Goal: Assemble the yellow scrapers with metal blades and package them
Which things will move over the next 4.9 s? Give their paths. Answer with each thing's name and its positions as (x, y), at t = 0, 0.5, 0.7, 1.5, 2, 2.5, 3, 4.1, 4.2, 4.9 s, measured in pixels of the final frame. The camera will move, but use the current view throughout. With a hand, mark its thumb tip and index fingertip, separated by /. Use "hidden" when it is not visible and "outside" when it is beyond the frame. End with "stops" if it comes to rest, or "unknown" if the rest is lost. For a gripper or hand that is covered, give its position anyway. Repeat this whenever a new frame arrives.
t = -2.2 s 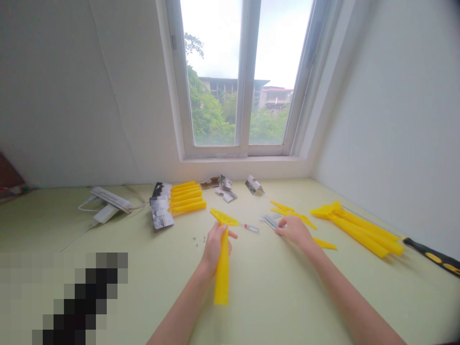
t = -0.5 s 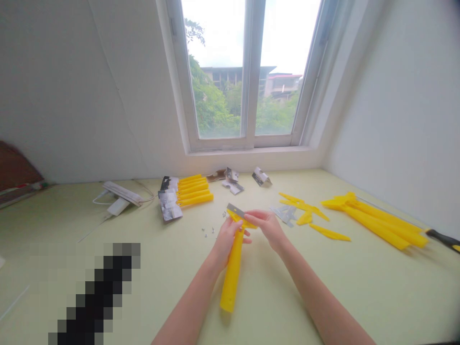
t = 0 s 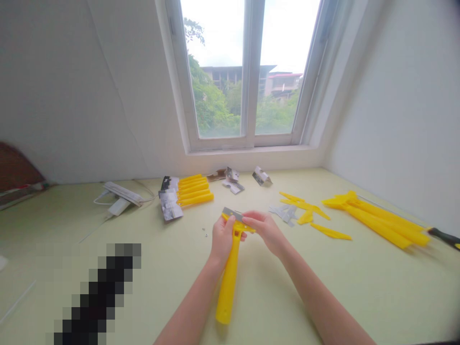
yellow scraper handle: (230, 267) (228, 266) (228, 265) (219, 256) (220, 258) (220, 258) (221, 260) (223, 268) stops
metal scraper blade: (234, 214) (231, 214) (232, 214) (217, 209) (220, 210) (222, 211) (225, 213) (227, 213) (228, 213) hidden
yellow plastic clamp plate: (305, 218) (305, 218) (305, 218) (305, 218) (307, 214) (307, 214) (296, 201) (238, 224) stops
left hand: (236, 214)/(238, 217) (231, 212)/(232, 216) (231, 212)/(233, 216) (213, 208)/(216, 213) (216, 209)/(218, 213) (218, 210)/(219, 214) (221, 211)/(223, 214) (233, 218)/(235, 220) stops
right hand: (245, 218)/(242, 219) (245, 220)/(246, 226) (245, 220)/(246, 226) (238, 229)/(232, 229) (294, 214)/(294, 207) (302, 215)/(308, 205) (294, 200)/(297, 199) (240, 220)/(237, 222) stops

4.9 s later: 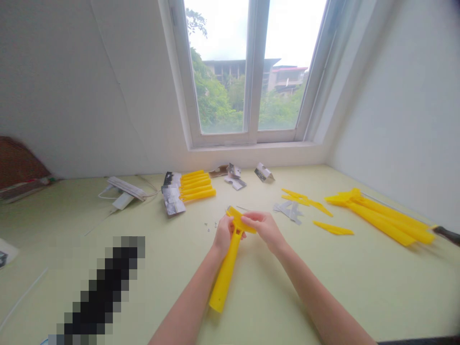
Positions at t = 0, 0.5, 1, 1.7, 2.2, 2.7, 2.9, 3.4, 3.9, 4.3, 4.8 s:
yellow scraper handle: (228, 263) (227, 262) (227, 262) (228, 266) (224, 250) (226, 250) (227, 252) (229, 260) (228, 260) (226, 262) (224, 251)
metal scraper blade: hidden hidden hidden (246, 215) (223, 204) (220, 206) (224, 207) (231, 210) (232, 211) (232, 211) (221, 206)
yellow plastic clamp plate: (241, 219) (239, 217) (238, 217) (248, 222) (223, 209) (219, 210) (223, 211) (230, 215) (230, 216) (232, 217) (221, 211)
left hand: (235, 216)/(239, 218) (235, 217)/(241, 218) (237, 217)/(241, 221) (245, 220)/(248, 220) (222, 206)/(222, 210) (220, 207)/(220, 211) (223, 209)/(223, 212) (235, 214)/(234, 216) (236, 215)/(235, 216) (238, 217)/(236, 218) (220, 209)/(220, 211)
right hand: (242, 218)/(239, 219) (239, 220)/(240, 219) (239, 220)/(244, 219) (249, 222)/(244, 223) (259, 209)/(255, 209) (240, 222)/(237, 227) (245, 222)/(243, 225) (242, 218)/(241, 219) (243, 220)/(242, 219) (243, 224)/(243, 225) (246, 214)/(242, 214)

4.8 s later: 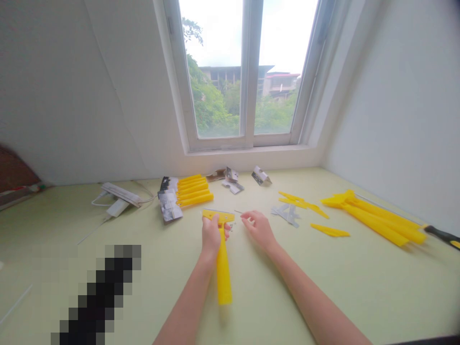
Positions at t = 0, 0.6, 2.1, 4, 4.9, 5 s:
yellow scraper handle: (223, 257) (223, 260) (229, 273) (242, 255) stops
metal scraper blade: (219, 211) (228, 212) hidden (267, 231) (263, 229) (263, 229)
yellow plastic clamp plate: (218, 217) (227, 218) (248, 234) (263, 233) stops
left hand: (218, 214)/(218, 216) (227, 216)/(227, 217) (247, 234)/(250, 228) (251, 252)/(267, 241) (248, 248)/(263, 238) (248, 247)/(263, 238)
right hand: (244, 219)/(240, 219) (246, 225)/(242, 227) (242, 228)/(242, 225) (256, 224)/(260, 229) (256, 222)/(254, 224) (256, 222)/(253, 222)

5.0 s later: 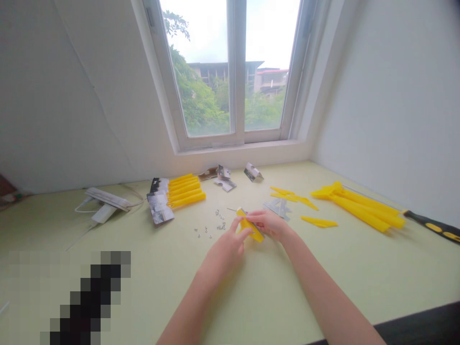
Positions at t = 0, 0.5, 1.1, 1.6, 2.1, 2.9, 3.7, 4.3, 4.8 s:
yellow scraper handle: (231, 252) (229, 249) (225, 245) (223, 246) (223, 245) (224, 245) (224, 241) (215, 236) (214, 236)
metal scraper blade: (254, 225) (252, 222) hidden hidden hidden hidden (243, 220) stops
yellow plastic clamp plate: (251, 228) (245, 222) (240, 217) (235, 218) (234, 218) (237, 219) (244, 212) (243, 212) (250, 209)
left hand: (239, 244)/(254, 234) (236, 241)/(248, 229) (233, 234)/(242, 221) (231, 235)/(240, 220) (229, 236)/(239, 220) (230, 237)/(241, 220) (229, 235)/(237, 225) (220, 227)/(225, 217) (219, 227)/(223, 216)
right hand: (247, 218)/(245, 219) (247, 217)/(243, 215) (246, 211)/(237, 208) (243, 218)/(240, 219) (241, 220)/(236, 220) (240, 219)/(239, 221) (249, 213)/(245, 212) (252, 215)/(246, 216) (256, 211)/(252, 211)

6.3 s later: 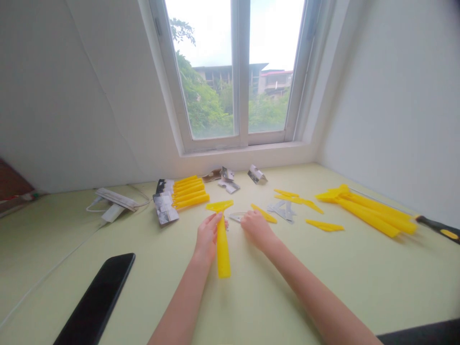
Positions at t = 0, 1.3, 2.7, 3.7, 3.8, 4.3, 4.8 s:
yellow scraper handle: (222, 241) (223, 265) (220, 271) (218, 265) (219, 269) stops
metal scraper blade: (239, 218) (225, 213) (226, 218) (225, 218) (229, 220) (222, 216) (224, 215)
yellow plastic clamp plate: (264, 214) (264, 214) (264, 214) (255, 206) (245, 208) (232, 219) (229, 222)
left hand: (222, 214)/(222, 214) (227, 215)/(228, 214) (230, 218)/(227, 218) (226, 217)/(222, 218) (229, 219)/(226, 219) (230, 221)/(229, 219) (223, 220)/(226, 220)
right hand: (248, 225)/(245, 230) (239, 218)/(236, 216) (239, 224)/(245, 231) (258, 208)/(257, 211) (250, 209)/(246, 212) (240, 220)/(234, 222) (237, 223)/(233, 224)

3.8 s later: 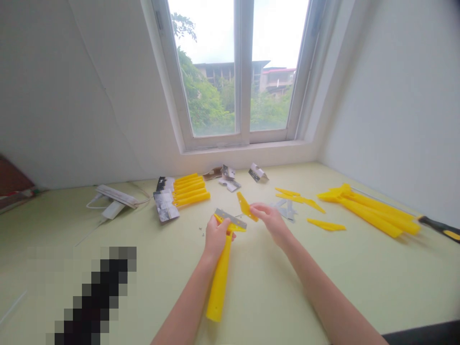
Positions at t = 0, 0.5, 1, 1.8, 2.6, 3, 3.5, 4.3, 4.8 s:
metal scraper blade: (231, 218) (224, 214) (226, 214) (228, 213) (230, 213) (233, 215) (237, 213) (244, 221) hidden
yellow plastic clamp plate: (247, 207) (234, 217) (231, 221) (230, 222) (232, 222) (236, 223) (235, 218) (242, 226) (245, 230)
left hand: (231, 217)/(227, 218) (232, 219)/(230, 218) (224, 218)/(228, 219) (228, 220)/(230, 219) (230, 221)/(231, 222) (234, 221)/(236, 221) (235, 222)/(235, 227) (242, 229)/(245, 224) (245, 233)/(248, 225)
right hand: (251, 208)/(248, 211) (241, 218)/(236, 221) (239, 222)/(235, 223) (237, 221)/(233, 217) (236, 224)/(236, 226) (240, 223)/(238, 227) (254, 208)/(250, 210) (251, 214)/(248, 214) (241, 222)/(239, 223)

